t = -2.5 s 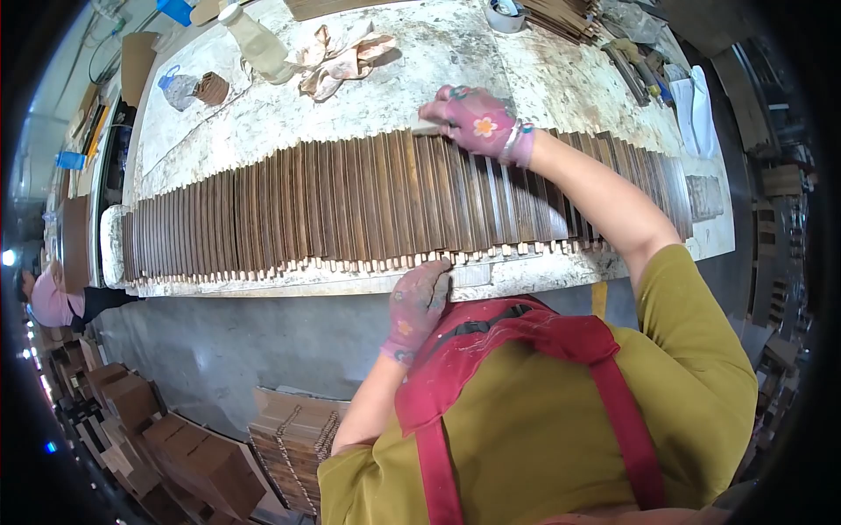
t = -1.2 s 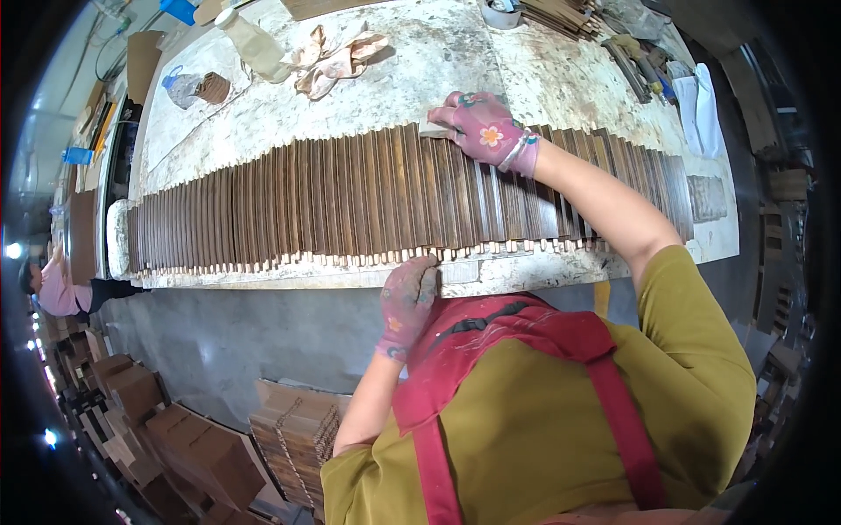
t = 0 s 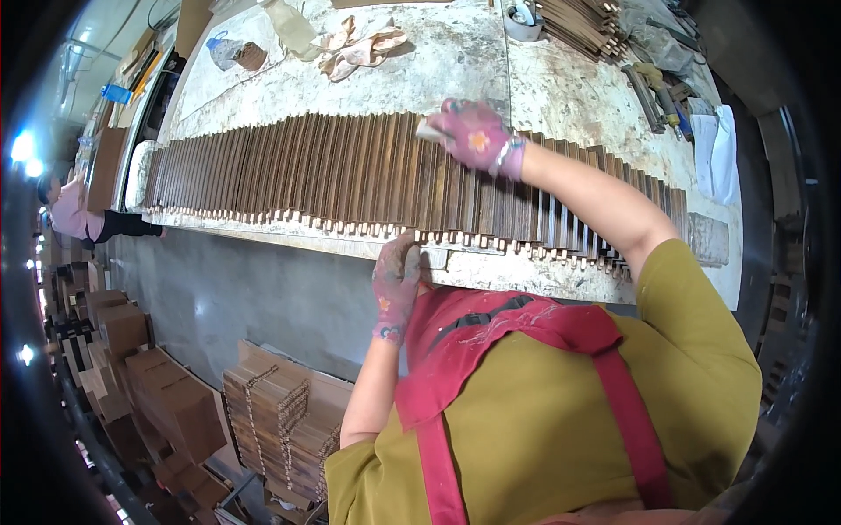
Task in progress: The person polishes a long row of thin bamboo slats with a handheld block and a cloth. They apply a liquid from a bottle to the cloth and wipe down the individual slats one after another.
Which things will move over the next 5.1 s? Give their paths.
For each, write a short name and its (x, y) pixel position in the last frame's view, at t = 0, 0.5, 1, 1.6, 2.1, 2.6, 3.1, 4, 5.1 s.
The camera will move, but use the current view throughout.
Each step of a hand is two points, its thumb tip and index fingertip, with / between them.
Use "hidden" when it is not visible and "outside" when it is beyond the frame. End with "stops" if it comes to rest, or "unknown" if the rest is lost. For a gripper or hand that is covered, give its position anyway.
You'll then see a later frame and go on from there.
small sanding block: (430, 131) (446, 121) (441, 169) (442, 144) (447, 218) (460, 126) (471, 129) (493, 138) (510, 144)
left hand: (415, 250)/(410, 237) (416, 258)/(413, 243) (428, 258)/(423, 243) (431, 265)/(425, 243) (432, 264)/(424, 240) (450, 265)/(445, 241) (449, 268)/(445, 245) (459, 271)/(458, 243) (480, 282)/(488, 253)
right hand: (441, 137)/(434, 127) (454, 124)/(440, 111) (462, 176)/(446, 167) (453, 150)/(454, 143) (463, 216)/(444, 207) (476, 128)/(458, 115) (480, 131)/(465, 120) (501, 143)/(489, 134) (520, 151)/(508, 139)

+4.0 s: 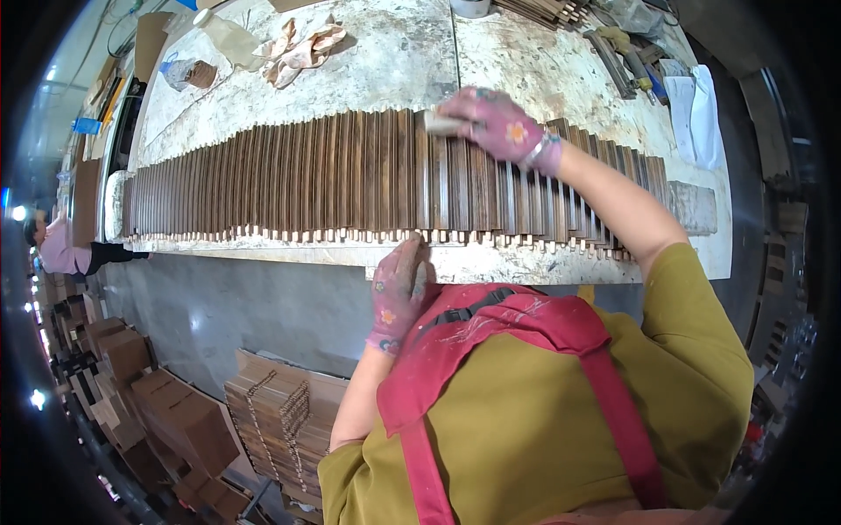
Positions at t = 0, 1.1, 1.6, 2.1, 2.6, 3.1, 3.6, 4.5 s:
small sanding block: (443, 123) (463, 128) (461, 214) (485, 176) (491, 239) (498, 138) (513, 181) (522, 232)
left hand: (421, 265)/(417, 238) (445, 275)/(450, 245) (448, 268)/(452, 247) (466, 264)/(474, 250) (467, 265)/(472, 249) (476, 266)/(482, 245) (480, 267)/(484, 249) (492, 264)/(498, 247)
right hand: (452, 129)/(439, 120) (475, 134)/(461, 123) (475, 214)/(460, 201) (491, 181)/(483, 165) (507, 226)/(484, 219) (507, 145)/(500, 134) (530, 182)/(511, 173) (540, 227)/(520, 212)

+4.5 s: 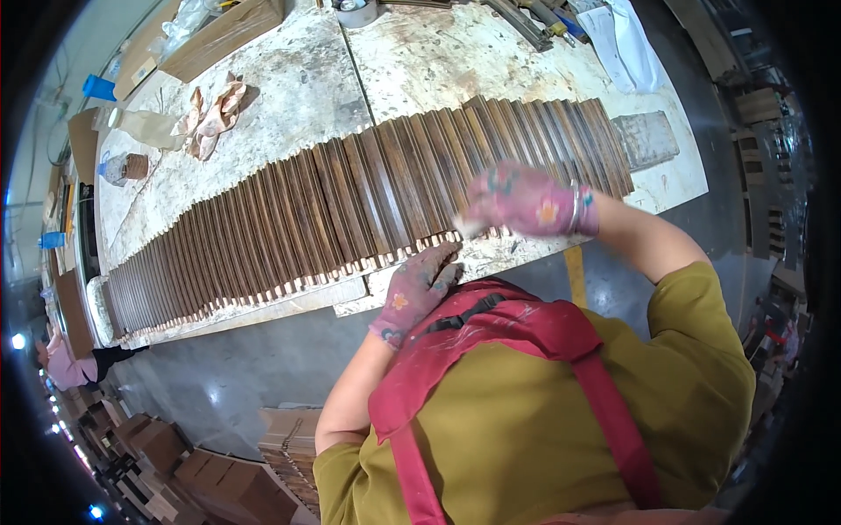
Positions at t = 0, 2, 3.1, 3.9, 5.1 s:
small sanding block: (469, 226) (481, 201) (483, 200) (495, 129) (357, 203)
left hand: (452, 265)/(453, 245) (470, 257)/(474, 239) (498, 254)/(503, 238) (485, 263)/(487, 259) (315, 291)/(322, 282)
right hand: (486, 214)/(461, 206) (494, 188)/(475, 180) (491, 185)/(468, 178) (512, 137)/(491, 123) (373, 208)/(354, 192)

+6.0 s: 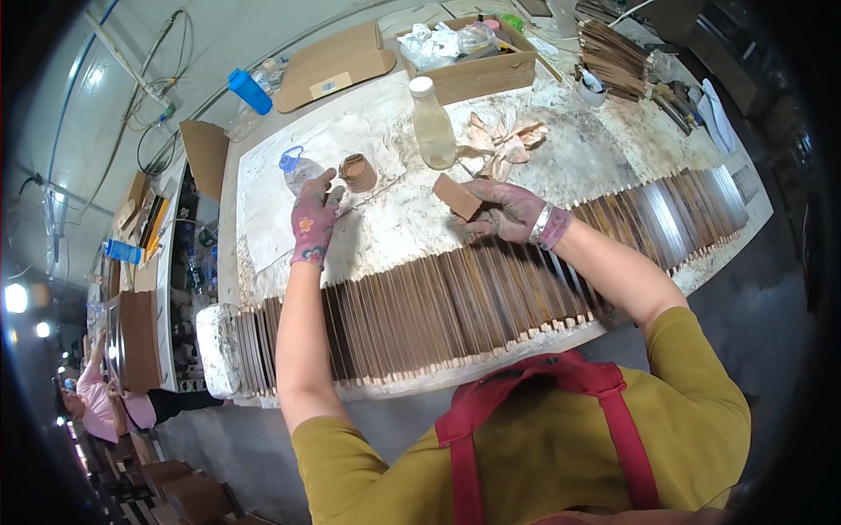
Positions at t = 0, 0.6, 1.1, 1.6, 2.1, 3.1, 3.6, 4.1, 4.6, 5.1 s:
small sanding block: (456, 197) (394, 164) (357, 154) (363, 160) (369, 158) (368, 160) (371, 165) (352, 157) (365, 141) (374, 158)
left hand: (340, 190)/(333, 173) (344, 172)/(344, 170) (325, 164)/(328, 164) (321, 164)/(320, 162) (318, 180)/(323, 175) (344, 185)/(347, 178) (337, 183)/(338, 180) (337, 167)/(333, 164) stops
right hand: (476, 187)/(455, 191) (397, 170)/(396, 155) (367, 159)/(361, 147) (367, 161)/(361, 153) (375, 145)/(368, 160) (378, 149)/(367, 159) (381, 151)/(370, 163) (355, 159)/(359, 152) (369, 131)/(364, 138) (374, 151)/(378, 160)

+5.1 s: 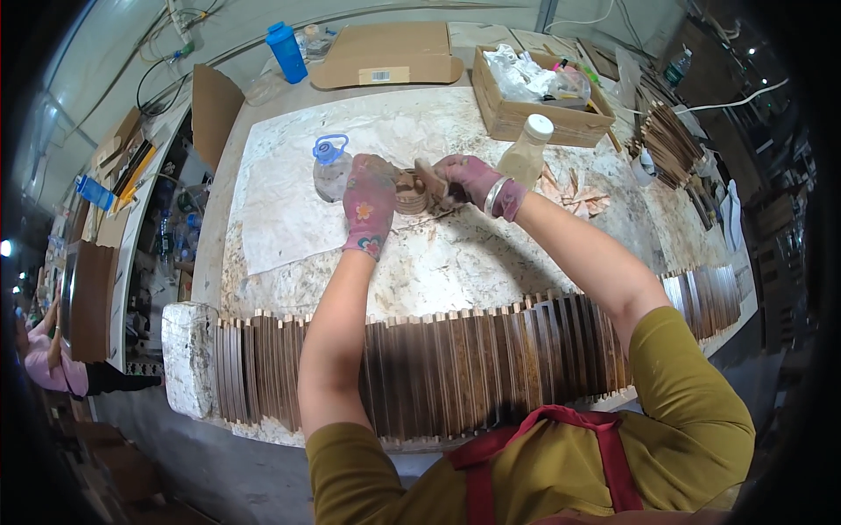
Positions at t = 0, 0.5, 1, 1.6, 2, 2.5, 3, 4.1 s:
small sanding block: (430, 179) (408, 162) (415, 152) (437, 178) (527, 239) (656, 331) (722, 382) (731, 283)
left hand: (389, 174)/(385, 168) (397, 175)/(395, 166) (402, 181)/(401, 167) (391, 184)/(396, 176) (388, 196)/(386, 159) (506, 275)/(541, 246) (704, 274)/(700, 261) (707, 355)/(701, 354)
right hand: (434, 171)/(432, 181) (415, 161)/(412, 152) (421, 149)/(415, 150) (452, 171)/(438, 181) (550, 240)/(529, 240) (667, 339)/(653, 323) (728, 389)/(720, 375) (737, 288)/(725, 275)

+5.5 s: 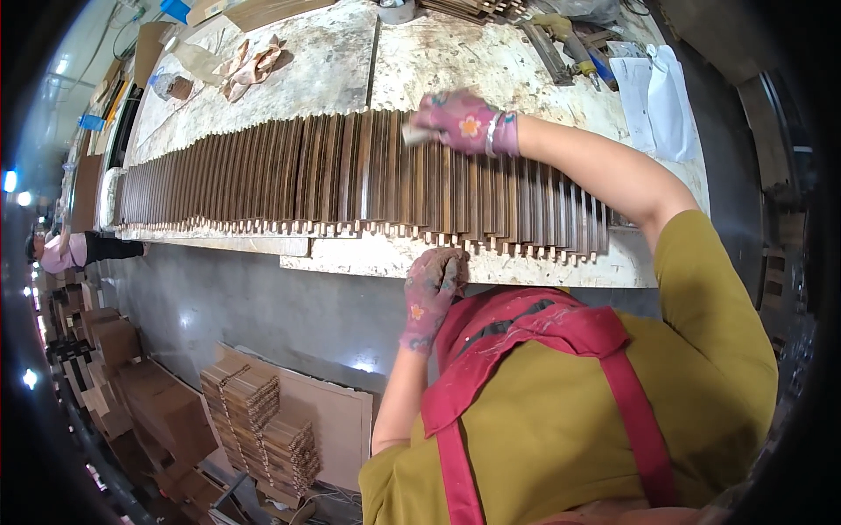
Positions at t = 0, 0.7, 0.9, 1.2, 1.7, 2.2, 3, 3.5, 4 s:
small sanding block: (418, 134) (430, 165) (448, 164) (461, 128) (462, 168) (465, 266) (481, 262) (490, 166) (490, 203)
left hand: (454, 263)/(457, 254) (450, 269)/(450, 259) (452, 266)/(452, 254) (397, 266)/(387, 255) (321, 251)/(324, 248) (320, 254)/(313, 274) stops
right hand: (425, 139)/(422, 131) (435, 179)/(430, 171) (464, 169)/(449, 158) (470, 144)/(455, 136) (470, 161)/(462, 158) (475, 243)/(460, 239) (492, 243)/(476, 236) (497, 167)/(492, 153) (508, 211)/(487, 200)

